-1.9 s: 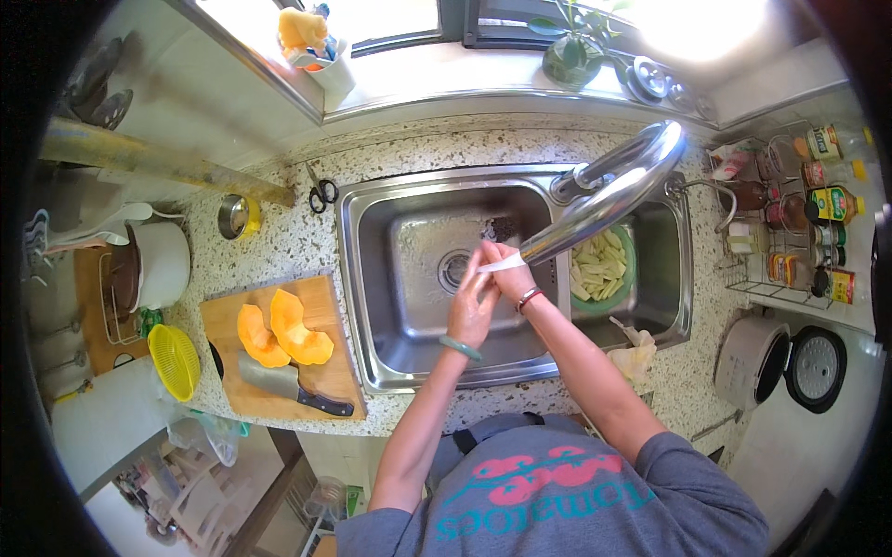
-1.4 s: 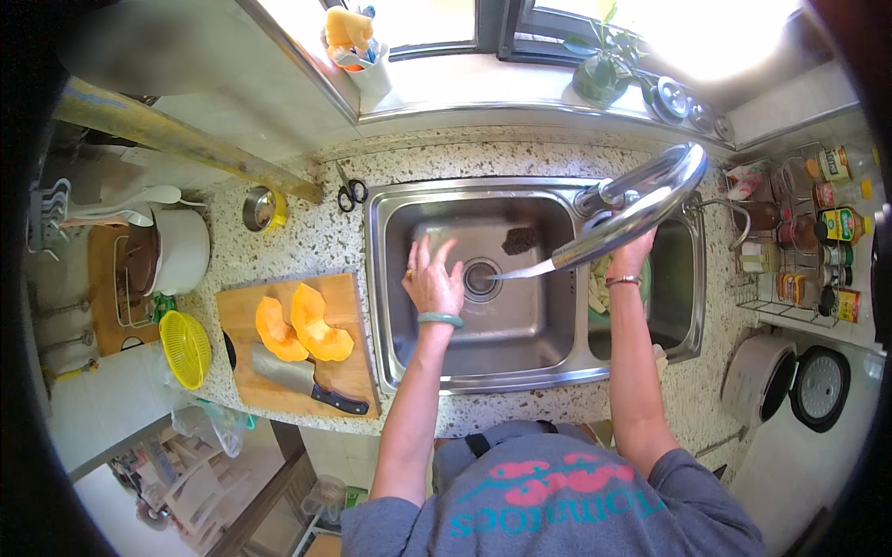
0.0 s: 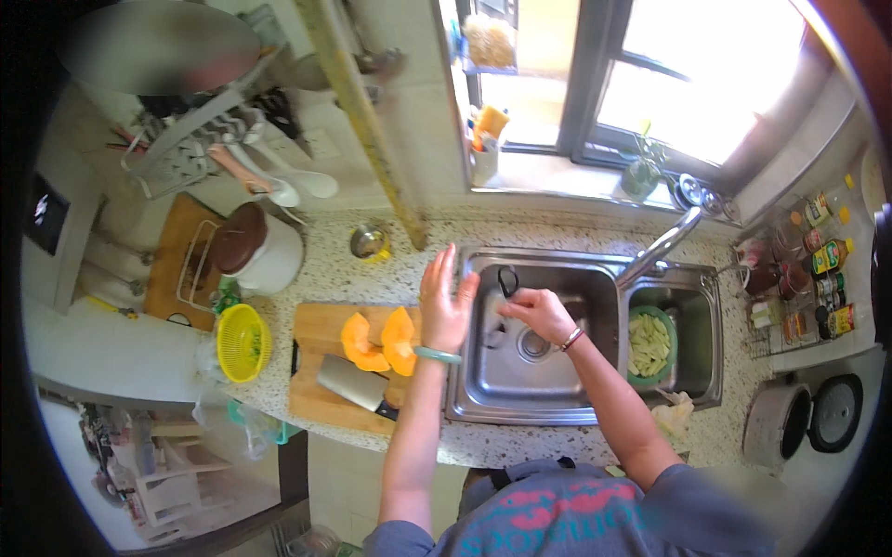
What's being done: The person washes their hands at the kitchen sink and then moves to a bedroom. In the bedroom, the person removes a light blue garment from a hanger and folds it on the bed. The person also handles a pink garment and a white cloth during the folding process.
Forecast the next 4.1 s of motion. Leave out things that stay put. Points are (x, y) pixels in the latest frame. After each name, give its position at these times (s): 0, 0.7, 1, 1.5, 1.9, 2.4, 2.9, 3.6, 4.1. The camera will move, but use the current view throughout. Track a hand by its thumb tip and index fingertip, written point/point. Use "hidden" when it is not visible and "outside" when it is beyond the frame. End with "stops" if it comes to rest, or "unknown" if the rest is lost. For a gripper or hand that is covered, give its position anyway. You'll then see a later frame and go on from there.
black-handled scissors: (505, 297) (303, 212) (291, 197) hidden hidden hidden hidden hidden hidden
pale yellow dishcloth: (673, 416) (673, 416) (673, 416) (673, 416) (676, 404) (619, 402) (474, 396) (512, 317) (608, 259)
left hand: (475, 277)/(454, 251) (257, 243)/(238, 224) (262, 255)/(248, 236) (399, 281)/(399, 260) (581, 389)/(580, 365) (593, 407)/(597, 388) (493, 424)/(489, 403) (491, 321)/(494, 313) (606, 283)/(608, 269)
right hand: (508, 310)/(510, 311) (268, 188)/(283, 194) (259, 170)/(271, 177) (409, 271)/(405, 257) (642, 411)/(665, 394) (614, 406)/(624, 400) (457, 429)/(460, 404) (519, 312)/(515, 296) (590, 275)/(606, 271)

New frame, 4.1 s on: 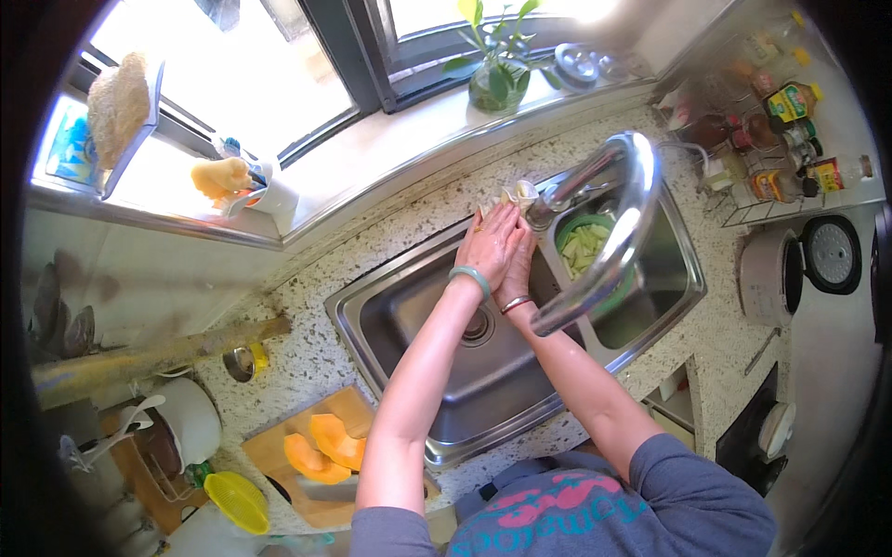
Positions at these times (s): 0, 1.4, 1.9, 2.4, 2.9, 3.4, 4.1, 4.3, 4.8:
pale yellow dishcloth: (510, 199) (374, 227) (536, 188) (664, 196) (636, 176) (648, 321) (542, 460) (516, 493) (711, 540)
left hand: (522, 235)/(514, 210) (356, 259)/(370, 241) (513, 229)/(505, 220) (599, 232)/(599, 226) (560, 245)/(577, 241) (533, 321)/(524, 315) (484, 425)/(480, 419) (464, 443)/(456, 432) (641, 441)/(632, 442)
right hand: (496, 231)/(514, 212) (381, 244)/(366, 237) (507, 239)/(508, 221) (617, 213)/(619, 197) (564, 206)/(565, 192) (568, 322)/(563, 305) (489, 434)/(489, 422) (473, 449)/(464, 435) (642, 463)/(645, 448)

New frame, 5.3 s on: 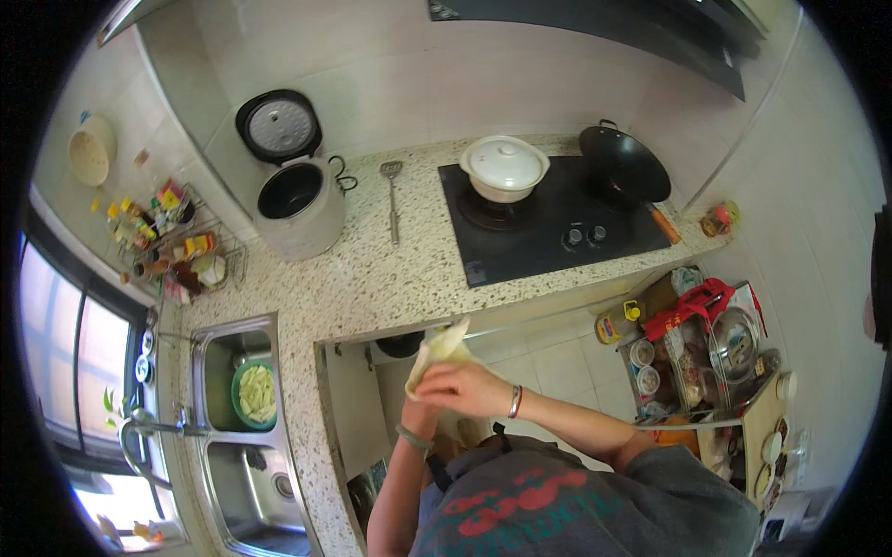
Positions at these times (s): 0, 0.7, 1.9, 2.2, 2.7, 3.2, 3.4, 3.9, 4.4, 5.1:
pale yellow dishcloth: (440, 354) (443, 315) (515, 189) (518, 137) (503, 158) (500, 165) (501, 166) (503, 168) (505, 153) (513, 149)
left hand: (427, 373)/(441, 364) (423, 300)/(446, 296) (514, 180)/(519, 179) (520, 139)/(518, 132) (491, 154)/(482, 145) (490, 161)/(490, 153) (491, 156)/(491, 153) (496, 153)/(495, 152) (499, 134)/(499, 137) (509, 127)/(508, 134)
right hand: (427, 399)/(421, 392) (498, 279)/(495, 290) (518, 195)/(520, 178) (531, 147)/(527, 131) (511, 141)/(508, 138) (506, 162)/(501, 151) (506, 165)/(501, 150) (505, 166)/(503, 150) (500, 152)/(508, 135) (511, 148)/(517, 132)

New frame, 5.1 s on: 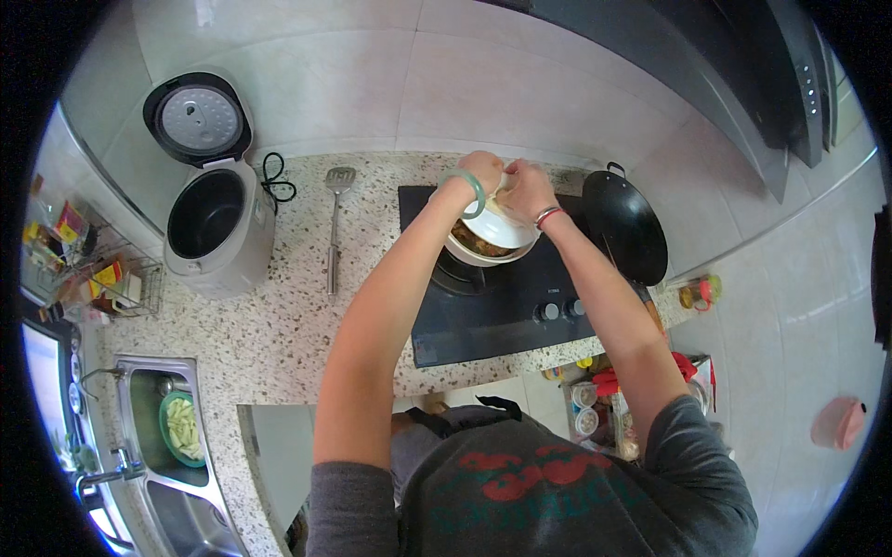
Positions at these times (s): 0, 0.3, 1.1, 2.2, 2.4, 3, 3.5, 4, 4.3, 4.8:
pale yellow dishcloth: (499, 194) (487, 207) (481, 206) (476, 429) (481, 421) (465, 457) outside outside outside outside
left hand: (502, 165)/(498, 170) (483, 182)/(484, 184) (473, 181)/(475, 176) (465, 420)/(462, 414) (486, 424)/(475, 407) (444, 444)/(447, 425) outside outside outside outside
right hand: (498, 192)/(509, 170) (482, 205)/(493, 184) (487, 197)/(487, 186) (481, 426)/(475, 410) (493, 421)/(492, 403) (469, 453)/(464, 441) outside outside outside outside

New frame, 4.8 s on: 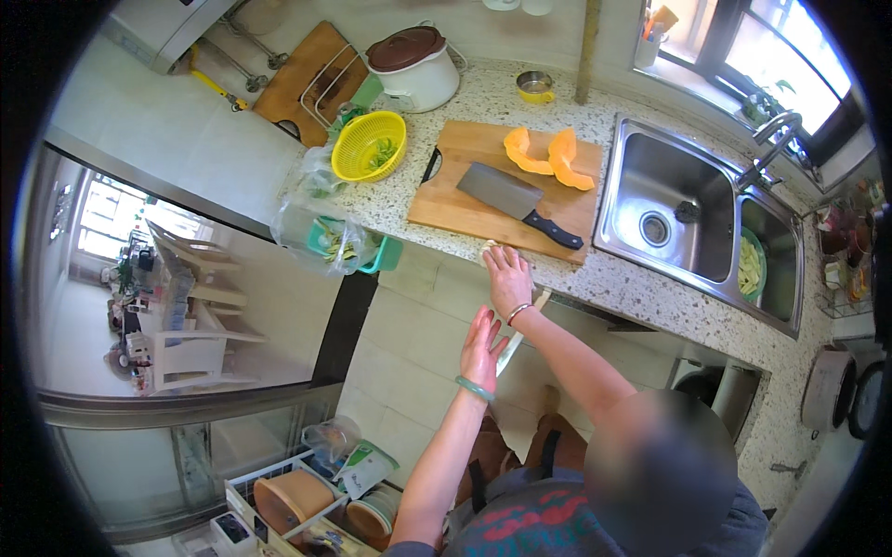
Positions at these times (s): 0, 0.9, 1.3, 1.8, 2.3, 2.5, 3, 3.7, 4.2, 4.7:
pale yellow dishcloth: (491, 252) (390, 206) (316, 214) hidden hidden hidden hidden hidden hidden hidden
left hand: (484, 319)/(484, 308) (332, 291)/(347, 283) (250, 292)/(267, 279) (192, 324)/(199, 317) (173, 365)/(178, 364) (166, 373)/(171, 371) (156, 387)/(157, 388) (149, 442)/(154, 447) (151, 475)/(158, 482) (158, 489)/(165, 497)
right hand: (495, 274)/(488, 254) (403, 224)/(396, 207) (287, 245)/(285, 248) (200, 264)/(200, 268) (165, 337)/(168, 347) (161, 346)/(164, 356) (149, 369)/(152, 380) (139, 444)/(146, 452) (154, 498)/(154, 504) (163, 515)/(157, 520)

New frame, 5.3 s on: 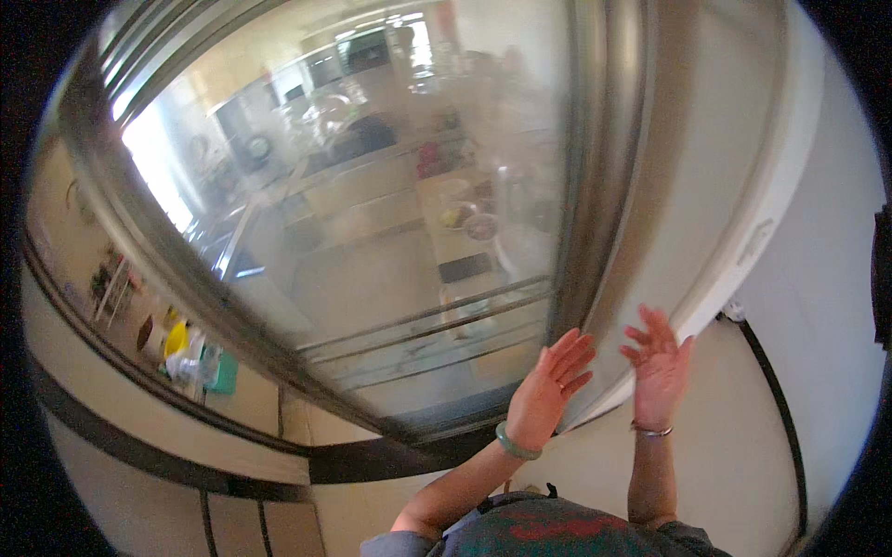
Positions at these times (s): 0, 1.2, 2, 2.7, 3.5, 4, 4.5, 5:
left hand: (544, 349)/(575, 331) (233, 490)/(237, 472) outside unknown
right hand: (694, 338)/(654, 309) (255, 439)/(243, 452) (212, 519)/(220, 535) unknown

